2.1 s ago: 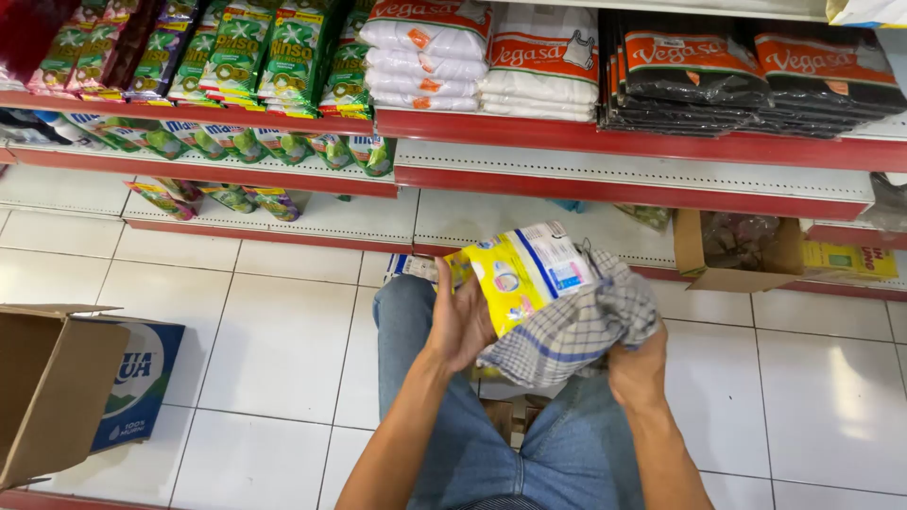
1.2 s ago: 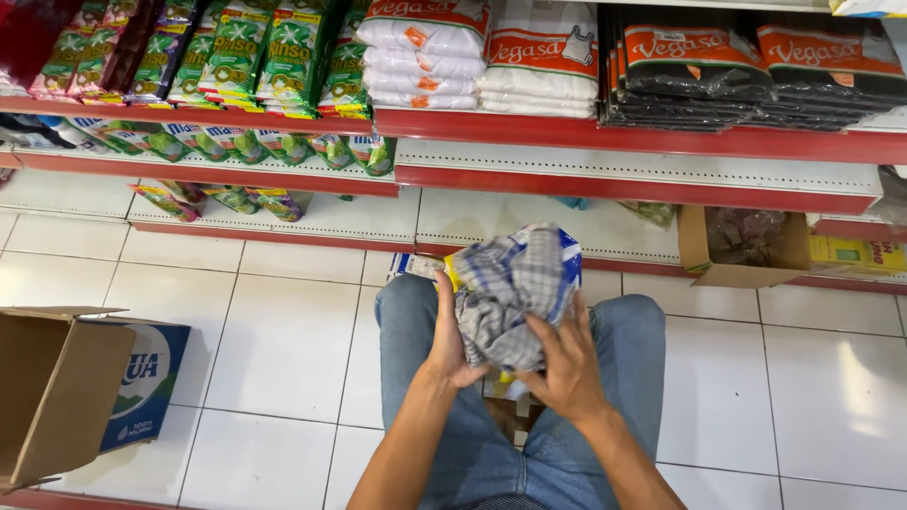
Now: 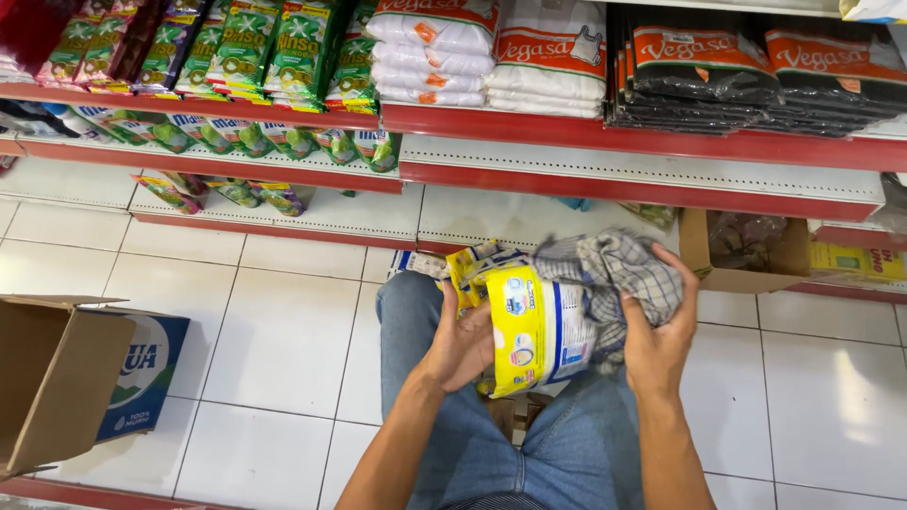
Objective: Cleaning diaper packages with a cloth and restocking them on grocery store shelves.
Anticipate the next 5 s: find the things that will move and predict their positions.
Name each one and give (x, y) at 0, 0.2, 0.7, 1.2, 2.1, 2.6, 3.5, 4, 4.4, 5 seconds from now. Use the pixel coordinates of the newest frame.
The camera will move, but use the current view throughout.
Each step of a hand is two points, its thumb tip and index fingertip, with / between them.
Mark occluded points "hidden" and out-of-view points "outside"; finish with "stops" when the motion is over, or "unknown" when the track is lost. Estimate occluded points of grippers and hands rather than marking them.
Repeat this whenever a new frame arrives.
grey checkered cloth: (624, 283) (589, 245) (521, 320) (591, 268) (535, 266) (570, 261) (590, 295) (560, 244) (491, 328) (559, 225)
strip of yellow MamyPoko diaper packs: (531, 323) (526, 341) (524, 260) (519, 286) (477, 287) (503, 293) (522, 326) (542, 365) (510, 262) (532, 341)
left hand: (442, 286)/(526, 288) (455, 279)/(541, 289) (433, 248)/(487, 258) (439, 259)/(512, 251) (460, 280)/(535, 279) (432, 272)/(519, 267) (434, 270)/(517, 272) (495, 302)/(521, 292) (450, 267)/(486, 266) (471, 264)/(518, 264)
right hand: (621, 295)/(647, 260) (543, 328)/(555, 262) (506, 392)/(498, 354) (566, 287)/(586, 250) (510, 337)/(521, 297) (544, 310)/(564, 271) (576, 299)/(588, 272) (535, 303)/(556, 255) (511, 402)/(487, 362) (539, 302)/(540, 255)

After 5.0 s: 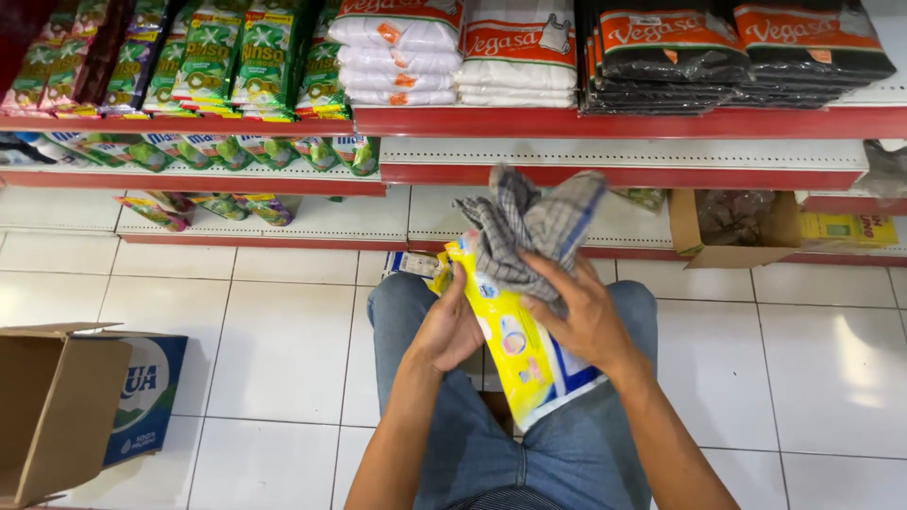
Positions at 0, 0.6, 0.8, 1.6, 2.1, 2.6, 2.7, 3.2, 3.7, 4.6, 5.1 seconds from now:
grey checkered cloth: (531, 229) (725, 319) (683, 326) (628, 376) stops
strip of yellow MamyPoko diaper packs: (522, 340) (496, 285) (502, 289) (563, 261) (691, 280) (510, 319) (503, 302) (495, 291) (479, 266) (505, 291) (579, 306)
left hand: (456, 264)/(505, 262) (424, 252)/(457, 235) (431, 255)/(461, 237) (464, 293)/(521, 298) (491, 281)/(509, 278) (461, 262)/(475, 252) (448, 252)/(473, 247) (439, 250)/(448, 237) (418, 250)/(405, 238) (462, 262)/(460, 239) (478, 282)/(468, 262)
right hand: (525, 302)/(524, 253) (689, 354)/(717, 298) (645, 384)/(646, 325) (593, 258)/(592, 240) (807, 259)/(768, 198) (546, 272)/(542, 249) (573, 269)/(560, 251) (563, 377)/(551, 351) (504, 392)/(504, 335) (577, 330)/(595, 280) (602, 289)/(596, 246)

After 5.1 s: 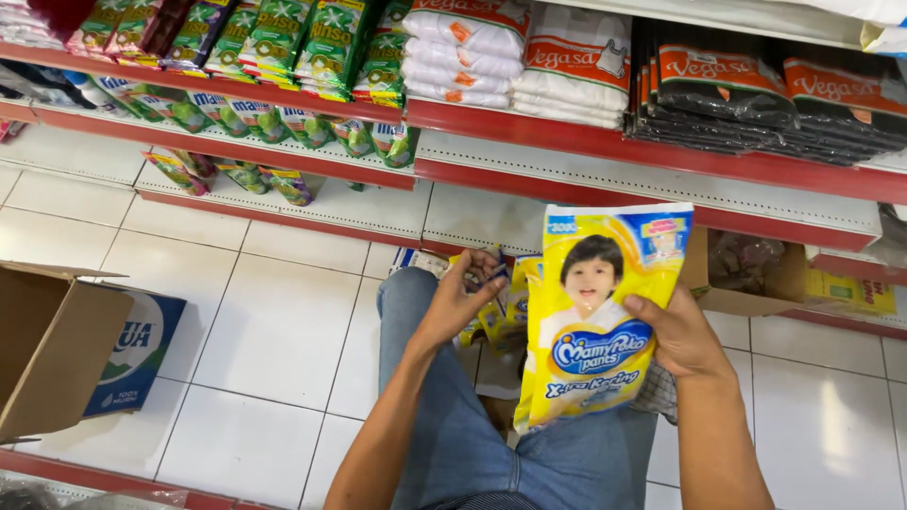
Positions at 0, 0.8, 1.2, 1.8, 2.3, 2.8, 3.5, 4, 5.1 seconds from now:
strip of yellow MamyPoko diaper packs: (602, 315) (594, 270) (645, 211) (739, 331) (542, 308) (648, 322) (592, 274) (711, 267) (621, 324)
left hand: (503, 282)/(494, 263) (562, 313)/(549, 261) (515, 255)/(501, 211) (510, 276)/(510, 263) (512, 280)/(485, 235) (502, 273)/(493, 242) (561, 320)/(542, 250) (480, 300)/(510, 312) (507, 279)/(521, 250)
right hand: (629, 300)/(624, 260) (615, 259)/(668, 214) (636, 268)/(648, 222) (787, 380)/(766, 341) (580, 315)/(584, 280) (691, 327)/(667, 280) (620, 287)/(623, 258) (747, 322)/(730, 282) (676, 327)/(648, 290)

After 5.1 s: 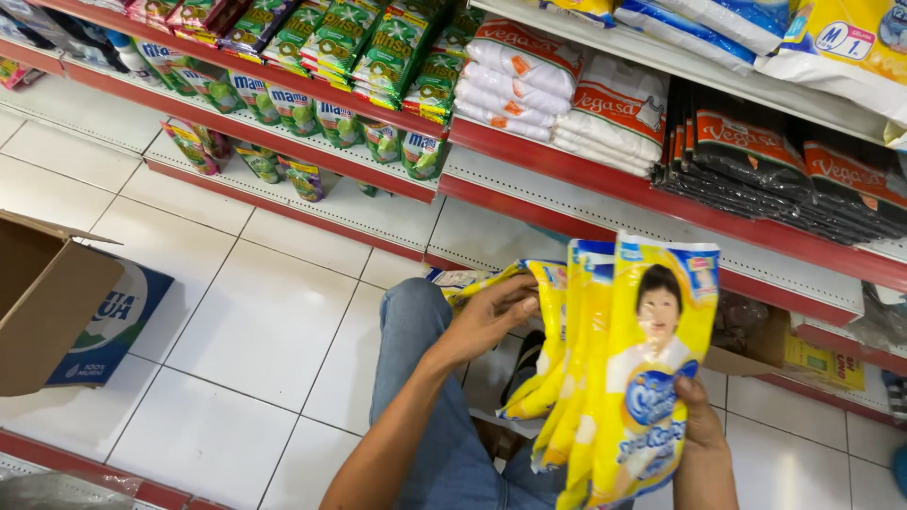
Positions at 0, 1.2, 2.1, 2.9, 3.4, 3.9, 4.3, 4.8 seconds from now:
strip of yellow MamyPoko diaper packs: (631, 368) (668, 345) (608, 358) (660, 381) (641, 357) (550, 331) (544, 335) (503, 314)
left hand: (536, 306)/(546, 281) (496, 267)/(518, 267) (560, 310)/(544, 259) (532, 307)/(510, 258) (546, 307)/(565, 305) (489, 296)/(521, 296) (479, 295)/(522, 308) (459, 289)/(501, 299)
right hand: (680, 379)/(653, 341) (650, 349)/(623, 327) (654, 361)/(623, 337) (673, 433)/(651, 402) (681, 355)/(658, 330) (574, 327)/(597, 264) (558, 356)/(614, 251) (659, 297)/(660, 262)

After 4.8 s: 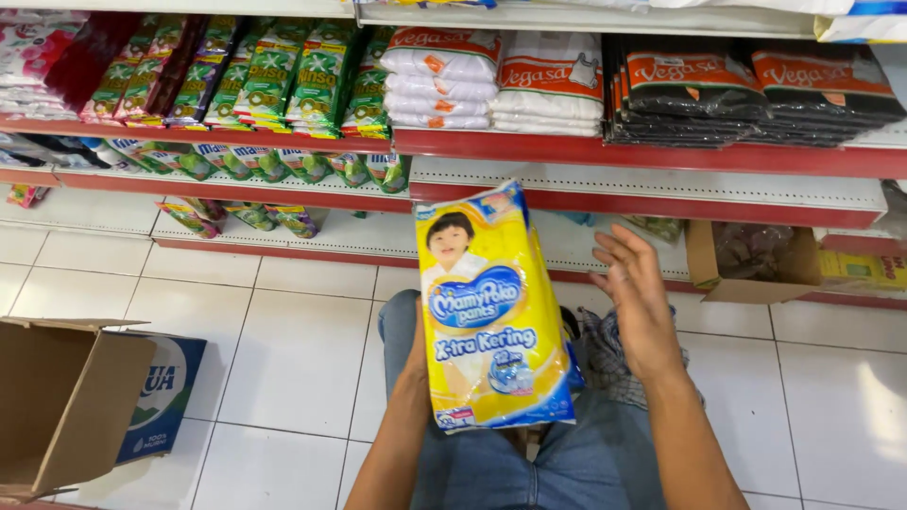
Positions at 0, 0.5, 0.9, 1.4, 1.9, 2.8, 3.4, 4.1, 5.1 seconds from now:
strip of yellow MamyPoko diaper packs: (489, 312) (394, 293) (406, 307) (420, 338) (408, 343) (454, 356) (796, 276) outside outside
left hand: (440, 298)/(484, 298) (417, 302)/(452, 306) (367, 328)/(398, 328) (366, 317)/(389, 313) (350, 312)/(363, 297) (464, 329)/(436, 256) outside unknown
right hand: (613, 264)/(613, 227) (529, 328)/(484, 338) (524, 330)/(523, 288) (534, 314)/(488, 311) (515, 341)/(484, 332) (517, 334)/(493, 313) (697, 323)/(643, 294) (895, 58)/(818, 43) outside

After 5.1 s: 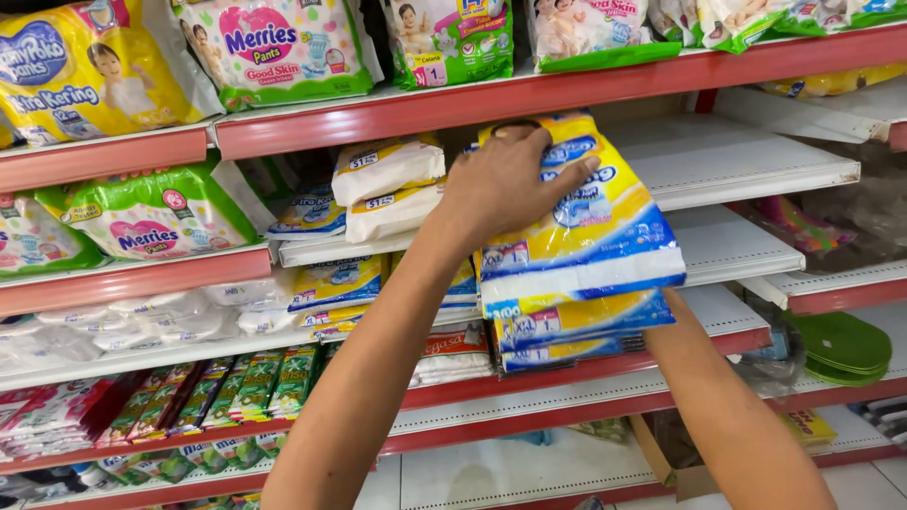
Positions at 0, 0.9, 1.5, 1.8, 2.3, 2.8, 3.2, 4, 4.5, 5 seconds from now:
strip of yellow MamyPoko diaper packs: (574, 241) (547, 186) (547, 183) (540, 189) (522, 184) (511, 181) (511, 178) (514, 175) (518, 173) (532, 169)
left hand: (591, 170)/(543, 151) (581, 119)/(536, 111) (578, 97)/(547, 86) (589, 115)/(546, 127) (522, 265)/(491, 257) (526, 235)/(530, 232) (502, 231)/(510, 228) (537, 211)/(553, 213) (518, 248)/(530, 260) (514, 196)/(502, 143)
right hand: (610, 229)/(578, 224) (593, 108)/(561, 111) (545, 249)/(604, 133) (543, 216)/(581, 146) (525, 189)/(559, 135) (530, 229)/(510, 154) (537, 206)/(518, 156) (546, 197)/(530, 167) (547, 201)/(550, 155) (545, 185)/(597, 116)

